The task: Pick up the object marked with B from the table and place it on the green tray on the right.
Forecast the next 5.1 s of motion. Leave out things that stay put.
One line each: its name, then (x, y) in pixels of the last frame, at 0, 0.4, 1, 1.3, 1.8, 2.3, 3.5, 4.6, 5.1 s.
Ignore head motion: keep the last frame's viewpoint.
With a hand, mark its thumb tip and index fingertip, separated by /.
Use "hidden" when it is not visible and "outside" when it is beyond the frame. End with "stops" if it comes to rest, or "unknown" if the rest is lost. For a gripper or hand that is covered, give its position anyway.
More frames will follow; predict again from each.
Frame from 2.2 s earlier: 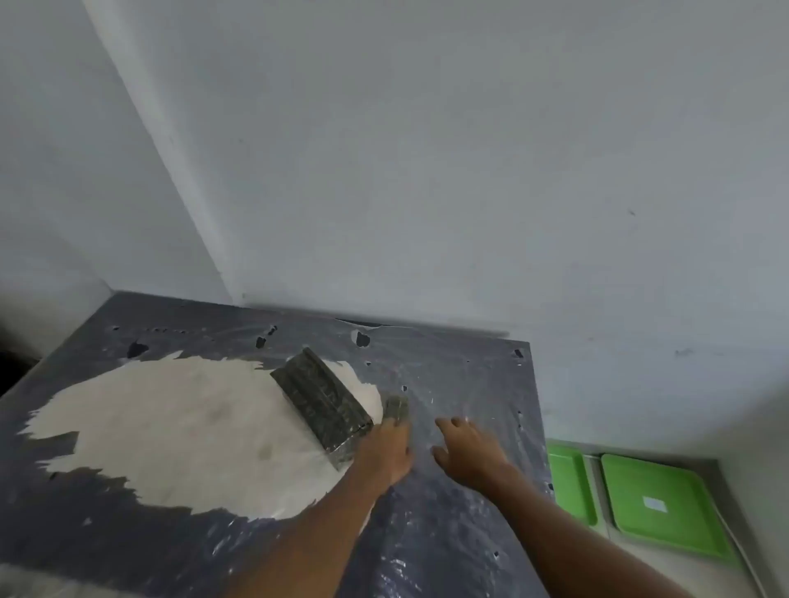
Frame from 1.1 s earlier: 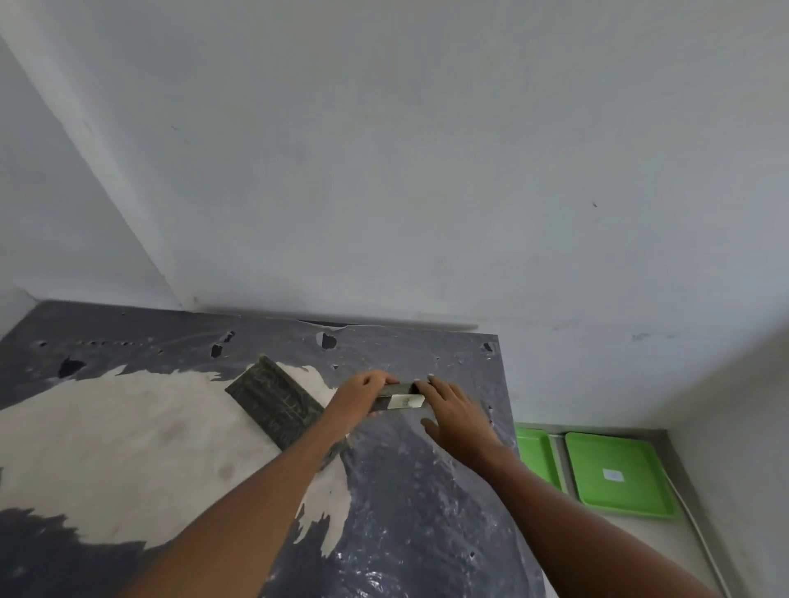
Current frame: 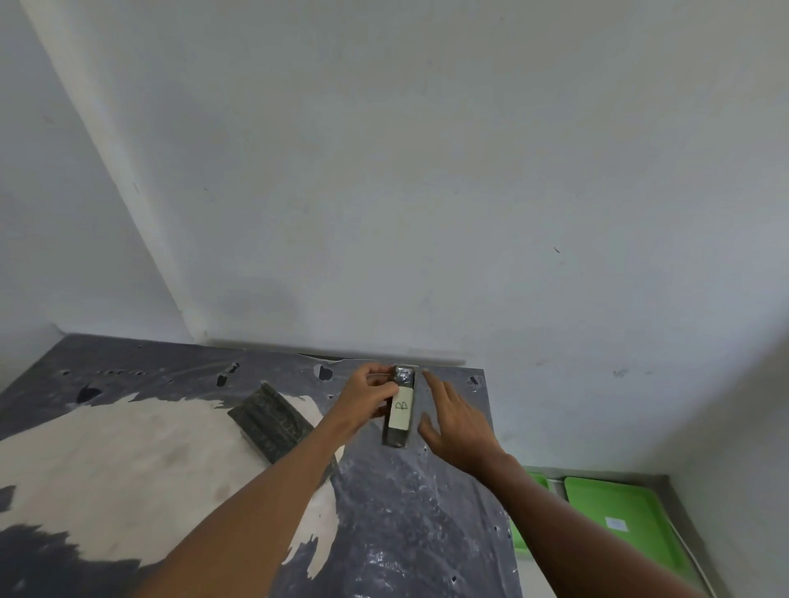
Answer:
small black block labeled B: (399, 406) (398, 417) (451, 464) (497, 498) outside outside (627, 539) (598, 501) (603, 501)
left hand: (400, 389)/(396, 374) (415, 398)/(411, 381) (448, 463)/(445, 444) (485, 493)/(482, 477) outside/(623, 583) (762, 562)/(748, 555) (602, 544)/(597, 529) (580, 525)/(577, 503) (587, 525)/(584, 502)
right hand: (418, 416)/(425, 370) (420, 419)/(417, 387) (467, 484)/(467, 453) (516, 524)/(513, 486) outside/(659, 589) outside (634, 548)/(630, 533) (609, 506)/(603, 492) (617, 523)/(614, 504)

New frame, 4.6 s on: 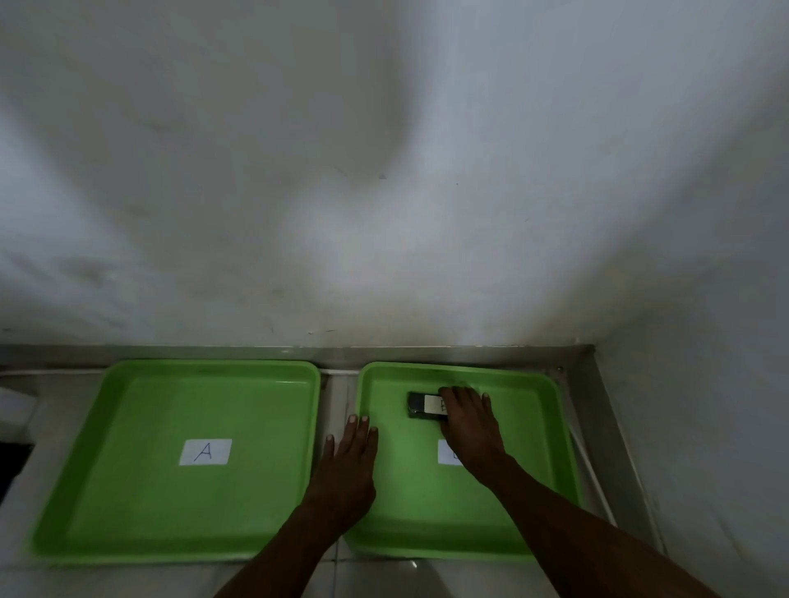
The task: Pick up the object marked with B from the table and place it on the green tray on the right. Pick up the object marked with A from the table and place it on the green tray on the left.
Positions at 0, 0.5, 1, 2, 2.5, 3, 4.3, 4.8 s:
left hand: (362, 470)/(370, 419) (315, 507)/(330, 438) unknown
right hand: (450, 416)/(445, 388) (414, 488)/(422, 435) unknown

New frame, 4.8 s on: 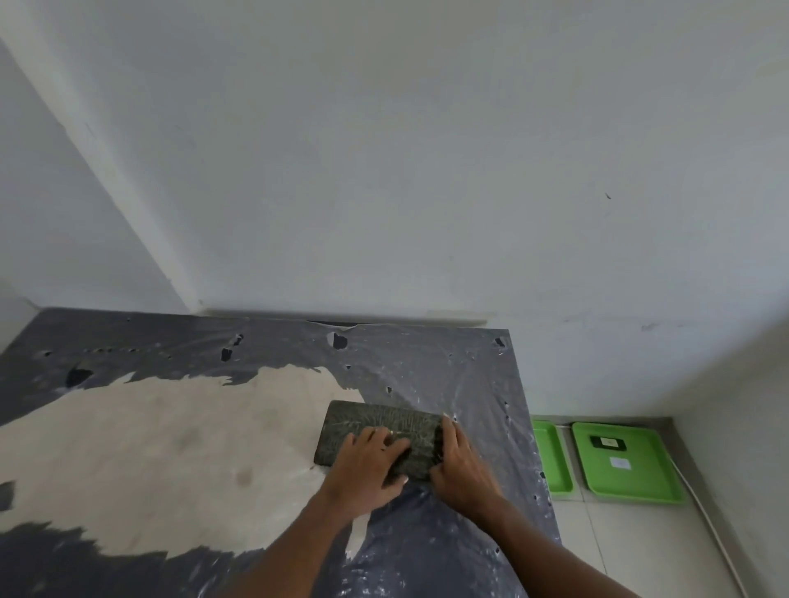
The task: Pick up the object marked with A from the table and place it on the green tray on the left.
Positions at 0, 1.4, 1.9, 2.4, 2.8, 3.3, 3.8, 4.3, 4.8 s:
large black plastic-wrapped box labeled A: (380, 440) (494, 445) (596, 491) (734, 579) (766, 535) (638, 477) (552, 456) (525, 438) (515, 435)
left hand: (405, 485)/(403, 450) (474, 486)/(461, 410) (579, 546)/(565, 446) outside/(689, 523) (751, 585)/(723, 488) (627, 513)/(614, 442) (539, 481)/(538, 435) (515, 457)/(512, 419) (505, 450)/(505, 416)
right hand: (432, 467)/(444, 416) (517, 484)/(529, 409) (637, 546)/(629, 452) outside/(780, 530) outside (696, 509)/(697, 445) (592, 495)/(597, 457) (563, 480)/(565, 451) (553, 483)/(555, 457)

